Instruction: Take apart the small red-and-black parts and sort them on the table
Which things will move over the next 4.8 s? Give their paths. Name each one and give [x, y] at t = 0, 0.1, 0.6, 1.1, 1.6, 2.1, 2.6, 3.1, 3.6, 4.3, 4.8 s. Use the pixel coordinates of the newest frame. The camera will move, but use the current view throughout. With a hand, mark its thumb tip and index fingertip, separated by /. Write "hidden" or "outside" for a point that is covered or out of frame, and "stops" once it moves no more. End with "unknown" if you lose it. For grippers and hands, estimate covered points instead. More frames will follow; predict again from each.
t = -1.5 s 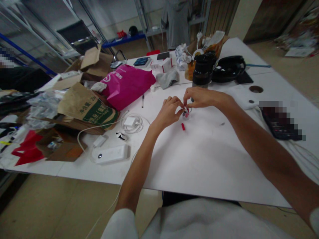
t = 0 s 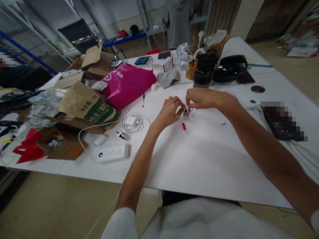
left hand: [183, 109]/[185, 109] [182, 109]/[184, 109] [182, 108]/[185, 109] [183, 106]/[185, 109] [183, 106]/[184, 109] [183, 106]/[185, 109] [184, 106]/[185, 109] [184, 106]/[184, 109] [184, 107]/[184, 109] [184, 118]/[177, 119] [184, 128]/[180, 131]
right hand: [189, 105]/[188, 107] [189, 106]/[188, 106] [189, 107]/[189, 106] [185, 105]/[184, 104] [184, 106]/[185, 105] [186, 106]/[186, 105] [186, 108]/[186, 107] [188, 107]/[186, 107] [187, 108]/[186, 107] [189, 102]/[189, 101] [196, 99]/[196, 97]

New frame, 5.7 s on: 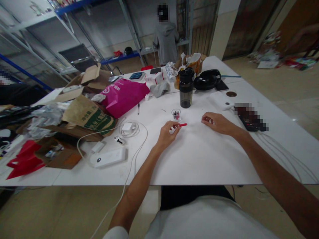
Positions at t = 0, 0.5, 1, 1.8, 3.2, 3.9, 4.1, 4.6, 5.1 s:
small red plastic sleeve: [183, 125] [184, 121] [188, 125] [188, 125] [189, 126] [188, 124] stops
small metal plug pin: [202, 122] [202, 115] [193, 124] [192, 124] hidden [193, 122] stops
right hand: [201, 122]/[203, 123] [201, 114]/[203, 113] [193, 124]/[194, 123] [192, 126]/[192, 125] [193, 123]/[195, 129] [195, 122]/[194, 124] [195, 124]/[195, 124] [194, 123]/[196, 125] [193, 122]/[194, 121]

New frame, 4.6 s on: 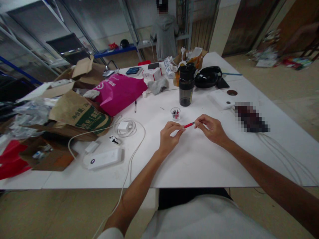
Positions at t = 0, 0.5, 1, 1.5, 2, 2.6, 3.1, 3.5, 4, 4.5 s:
small red plastic sleeve: [188, 125] [188, 124] [178, 119] [172, 95] [173, 102] [174, 108] [174, 109] stops
small metal plug pin: [194, 123] [193, 121] [180, 113] [173, 91] hidden hidden hidden hidden hidden hidden
left hand: [187, 129]/[185, 129] [187, 129]/[185, 127] [180, 125]/[175, 120] [172, 120]/[167, 117] [173, 120]/[171, 119] [175, 120]/[173, 121] [176, 121]/[174, 122] stops
right hand: [195, 123]/[196, 125] [194, 123]/[194, 121] [177, 115]/[181, 113] [169, 92]/[172, 91] [172, 99]/[172, 100] [174, 103]/[173, 105] [176, 105]/[174, 107] [177, 107]/[174, 108] stops

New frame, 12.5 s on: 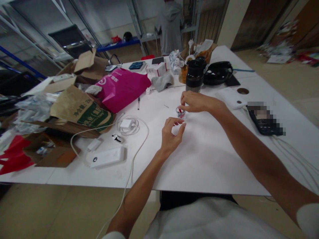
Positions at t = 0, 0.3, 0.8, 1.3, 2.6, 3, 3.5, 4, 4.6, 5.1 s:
left hand: [186, 123]/[184, 124] [186, 123]/[184, 124] [181, 120]/[180, 115] [181, 117]/[179, 112] [186, 116]/[182, 109] [184, 115]/[181, 110] [186, 114]/[184, 111] [183, 111]/[182, 112] [181, 110]/[182, 111] [179, 107]/[180, 108]
right hand: [179, 108]/[183, 110] [173, 109]/[181, 110] [173, 107]/[183, 110] [172, 106]/[181, 113] [183, 109]/[183, 109] [183, 106]/[180, 106] [181, 107]/[179, 106] [181, 107]/[179, 107] [182, 108]/[180, 108] [183, 106]/[181, 107]

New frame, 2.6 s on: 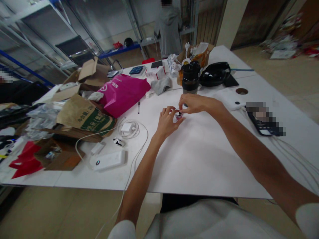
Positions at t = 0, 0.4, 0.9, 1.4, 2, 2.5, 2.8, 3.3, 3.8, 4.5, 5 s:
left hand: [184, 118]/[180, 112] [182, 117]/[179, 113] [184, 117]/[181, 114] [181, 114]/[180, 115] [179, 113]/[180, 114] [177, 110]/[178, 111] [176, 110]/[177, 111] [175, 109]/[177, 113] [175, 111]/[178, 113] stops

